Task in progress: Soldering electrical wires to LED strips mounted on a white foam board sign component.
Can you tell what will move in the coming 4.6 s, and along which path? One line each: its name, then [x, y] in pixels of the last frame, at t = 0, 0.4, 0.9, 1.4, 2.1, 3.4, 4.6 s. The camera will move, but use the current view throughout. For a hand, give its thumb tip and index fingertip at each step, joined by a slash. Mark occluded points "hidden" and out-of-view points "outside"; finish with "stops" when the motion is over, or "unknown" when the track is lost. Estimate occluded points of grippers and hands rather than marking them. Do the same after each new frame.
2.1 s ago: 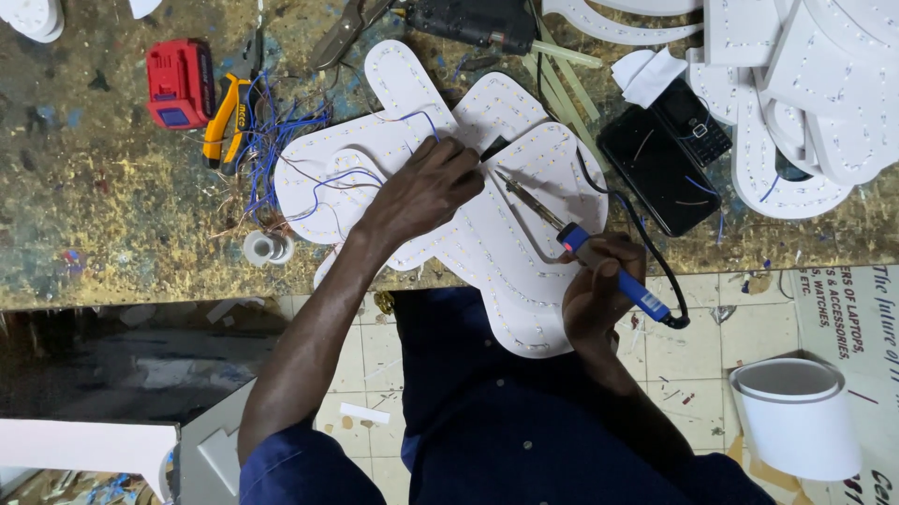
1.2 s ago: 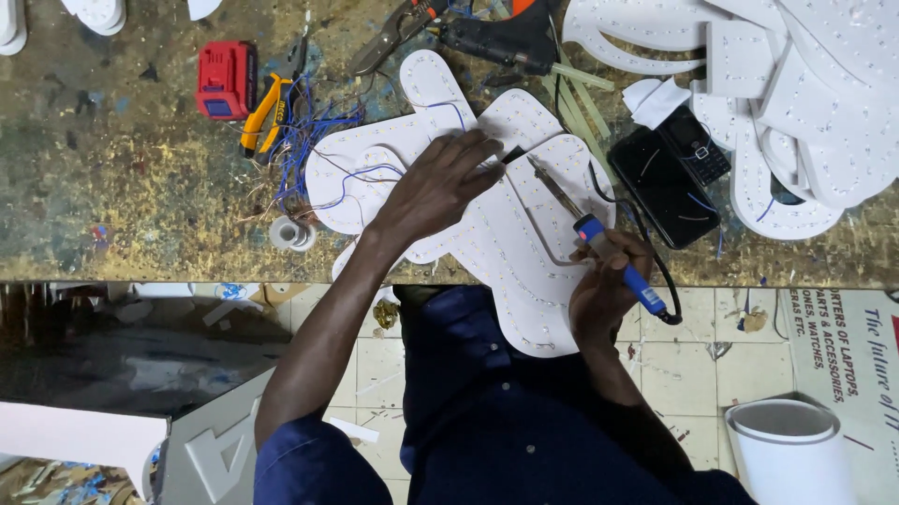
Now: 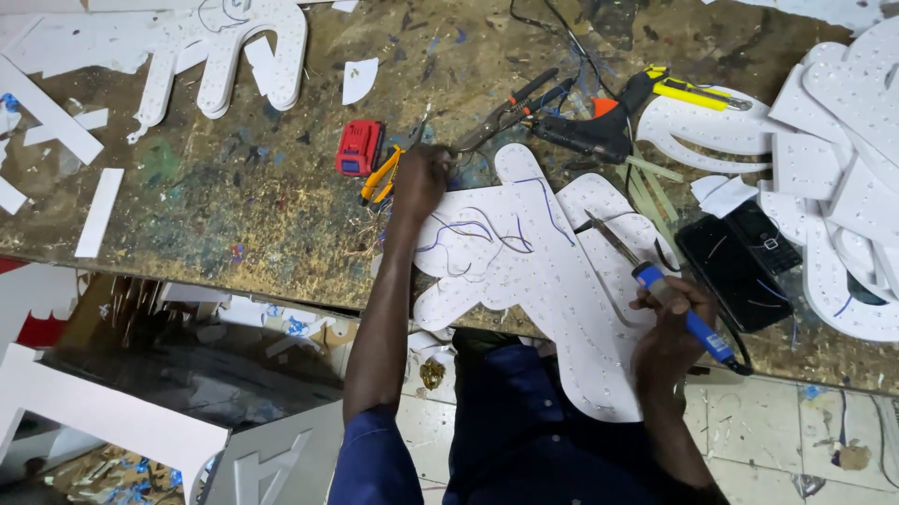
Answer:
blue soldering iron: [650, 278] [660, 286] [657, 286] [647, 288] [616, 280] [678, 257] [633, 315]
thin brown wire: hidden hidden [464, 157] [484, 155] [525, 186] [462, 220] [510, 188]
left hand: [447, 161]/[454, 158] [455, 171]/[446, 163] [463, 167]/[465, 167] [494, 160]/[489, 153] [529, 201]/[523, 187] [537, 212]/[546, 205] [561, 235]/[574, 237]
right hand: [692, 299]/[673, 280] [700, 311]/[681, 292] [694, 311]/[677, 293] [684, 310]/[666, 292] [634, 314]/[631, 289] [677, 280]/[685, 269] [645, 336]/[649, 324]

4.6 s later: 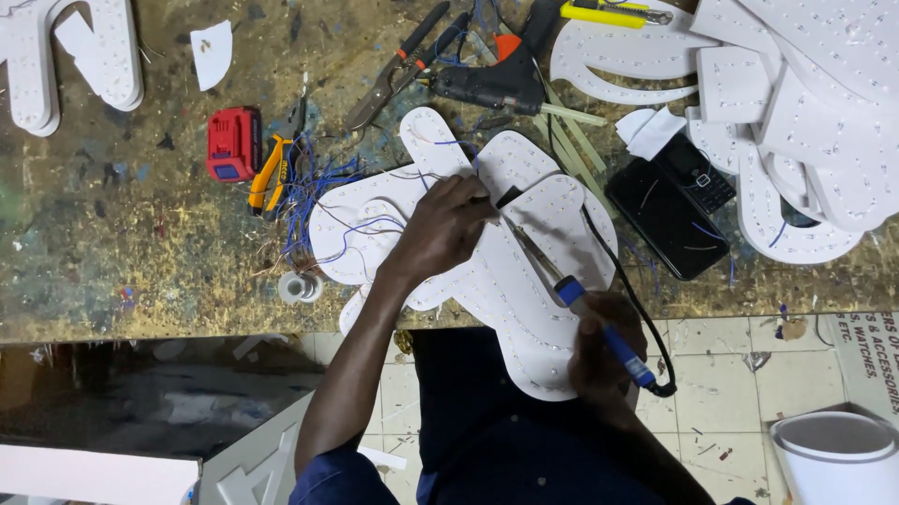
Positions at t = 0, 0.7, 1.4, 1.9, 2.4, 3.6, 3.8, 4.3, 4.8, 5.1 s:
blue soldering iron: [572, 292] [566, 303] [564, 300] [564, 299] [565, 299] [569, 298] [571, 297] [587, 286] [582, 280] [582, 274]
thin brown wire: [414, 174] [412, 174] [408, 171] [409, 172] [409, 170] [397, 166] [396, 167] [400, 165] [427, 164] [427, 164]
left hand: [483, 218]/[497, 218] [487, 219]/[497, 217] [488, 220]/[496, 220] [489, 219]/[495, 222] [488, 219]/[497, 221] [482, 225]/[496, 222] [483, 225]/[496, 224] [483, 224]/[497, 223] [475, 238]/[495, 230] [468, 236]/[466, 224]
right hand: [585, 317]/[590, 297] [587, 331]/[584, 313] [581, 323]/[582, 307] [582, 326]/[581, 309] [582, 325]/[586, 307] [593, 322]/[592, 308] [595, 319]/[595, 305] [612, 319]/[611, 298] [603, 317]/[602, 291] [606, 310]/[604, 285]

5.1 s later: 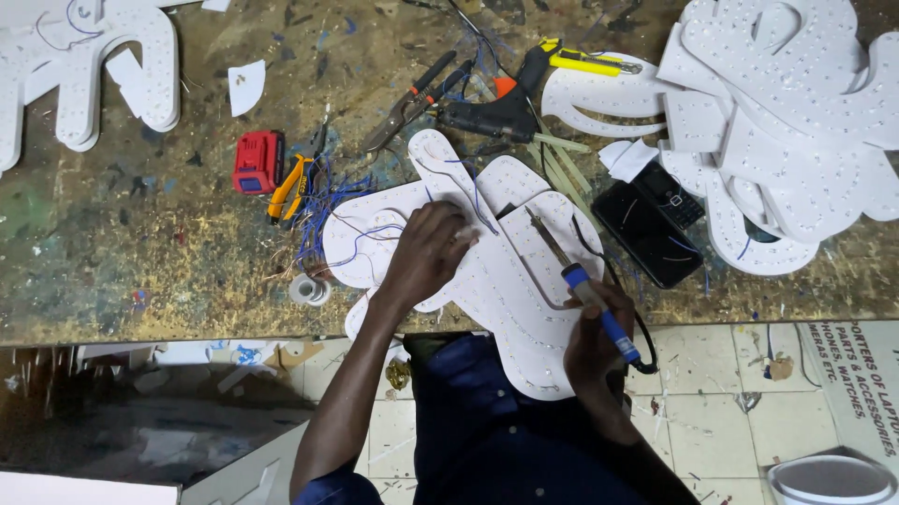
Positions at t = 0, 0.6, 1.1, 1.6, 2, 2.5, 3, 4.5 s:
blue soldering iron: [576, 278] [635, 168] [679, 196] [821, 110] [792, 111] [799, 124] [804, 125] [552, 197]
white foam letter a: [766, 56] [766, 56] [766, 56] [766, 56] [785, 54] [779, 67] [822, 79] [468, 255]
left hand: [473, 239]/[471, 229] [482, 256]/[477, 245] [507, 250]/[501, 232] [696, 134]/[693, 122] [728, 55]/[678, 52] [734, 61]/[721, 68] [803, 79]/[784, 93] [403, 293]/[412, 268]
right hand: [598, 309]/[596, 289] [653, 188]/[648, 176] [704, 232]/[694, 198] [762, 131]/[799, 114] [733, 131]/[767, 116] [745, 142]/[778, 128] [729, 135]/[771, 118] [540, 246]/[543, 229]

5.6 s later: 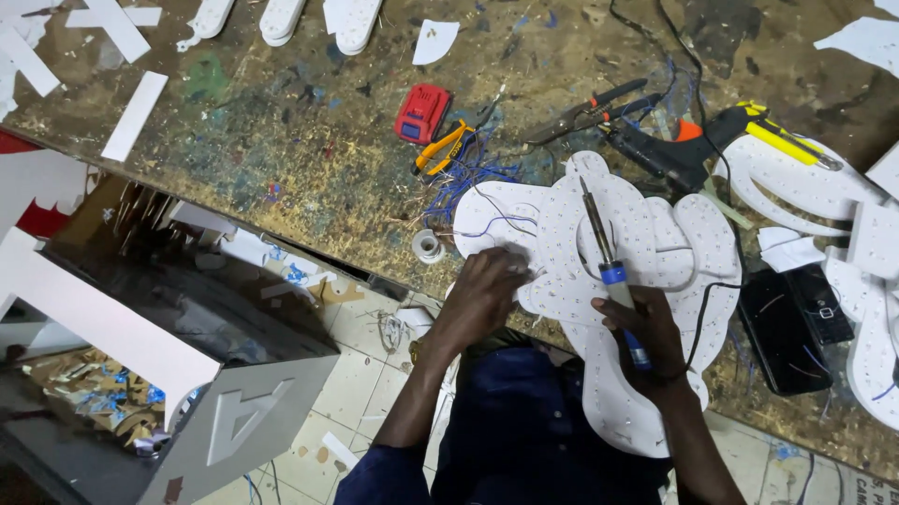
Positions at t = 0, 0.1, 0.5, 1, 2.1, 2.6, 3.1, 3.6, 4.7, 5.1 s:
blue soldering iron: [612, 275] [606, 275] [657, 270] [622, 274] [780, 264] [788, 237] [761, 246] [722, 249] [744, 236] [733, 234]
white foam letter a: [618, 260] [618, 260] [618, 260] [618, 260] [618, 260] [618, 260] [618, 260] [618, 260] [620, 281] [623, 271]
solder wire spool: [428, 245] [428, 245] [428, 245] [428, 245] hidden [417, 240] [440, 271] [431, 243] [414, 238] [414, 238]
left hand: [515, 295]/[527, 281] [515, 285]/[524, 276] [498, 277]/[500, 276] [560, 321]/[562, 318] [475, 247]/[477, 220] [421, 249]/[424, 225] [435, 289]/[438, 249] [431, 248]/[433, 225] [564, 275]/[556, 285] [555, 250]/[555, 256]
right hand: [609, 316]/[595, 301] [601, 319]/[585, 302] [625, 315]/[617, 300] [596, 349]/[585, 310] [700, 293]/[712, 318] [705, 265]/[717, 278] [684, 277]/[696, 287] [646, 283]/[662, 294] [676, 281]/[683, 274] [660, 283]/[672, 276]

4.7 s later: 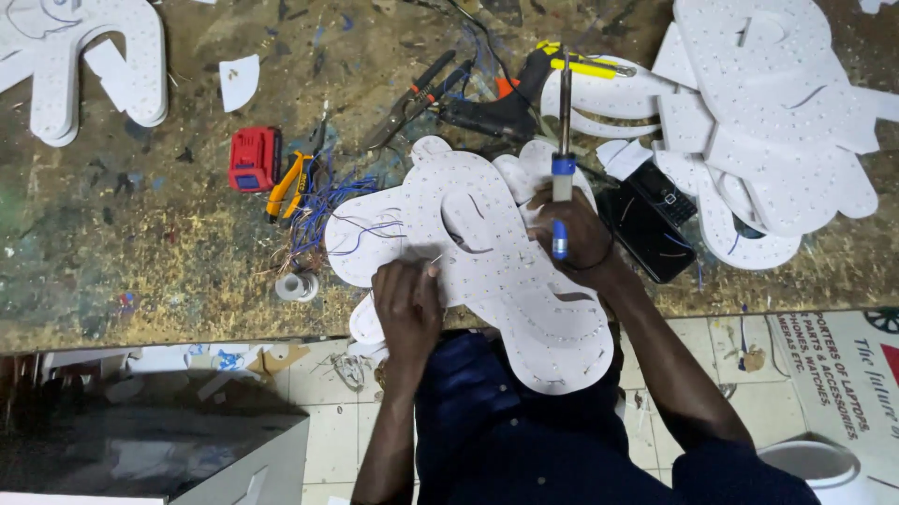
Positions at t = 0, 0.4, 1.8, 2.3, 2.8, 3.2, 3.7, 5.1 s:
blue soldering iron: [563, 167] [557, 168] [499, 231] [501, 260] [553, 216] [592, 180] [575, 177] [552, 207]
white foam letter a: [494, 245] [496, 233] [469, 236] [461, 263] [437, 238] [427, 215] [426, 192] [485, 212]
left hand: [432, 266]/[432, 277] [417, 245]/[422, 250] [373, 254]/[385, 252] [379, 240]/[389, 231] [348, 265]/[355, 253] [347, 287]/[352, 269] [391, 285]/[390, 266] [460, 229]/[459, 223]
right hand: [528, 229]/[534, 219] [521, 235]/[529, 223] [464, 305]/[475, 286] [503, 330]/[502, 315] [530, 302]/[544, 276] [553, 250]/[569, 238] [540, 239]/[546, 233] [509, 281]/[530, 250]

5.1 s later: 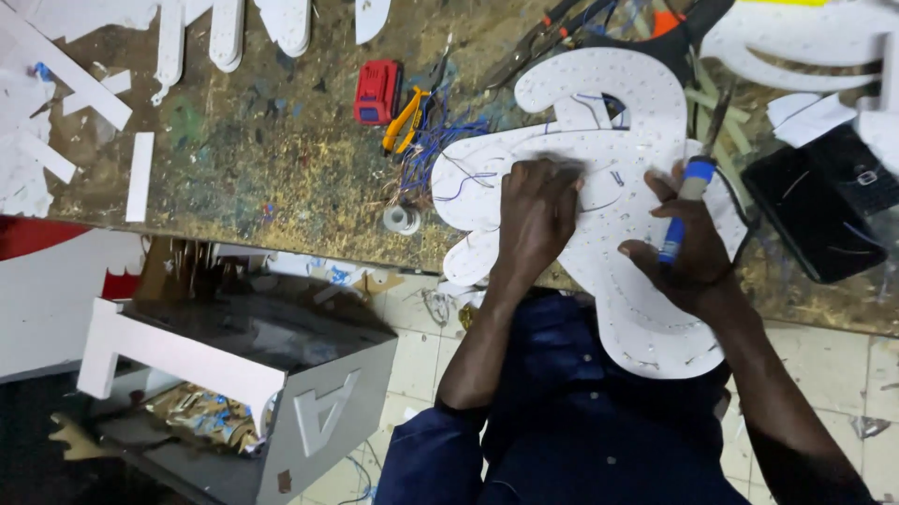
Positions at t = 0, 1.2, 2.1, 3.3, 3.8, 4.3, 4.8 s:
blue soldering iron: [698, 171] [682, 197] [691, 151] [702, 175] [672, 187] [747, 176] [732, 176]
white foam letter a: [611, 168] [581, 179] [584, 178] [584, 178] [584, 178] [588, 181] [581, 174]
left hand: [578, 183]/[578, 177] [592, 232]/[613, 232] [489, 200]/[503, 175] [595, 173]/[590, 176] [582, 173]/[577, 176] [507, 164]/[505, 163] [469, 180]/[470, 178]
right hand: [622, 248]/[657, 218] [635, 253]/[655, 249] [658, 217]/[663, 211] [672, 221]/[656, 217] [647, 245]/[637, 217] [703, 219]/[699, 210] [704, 212]/[697, 209]

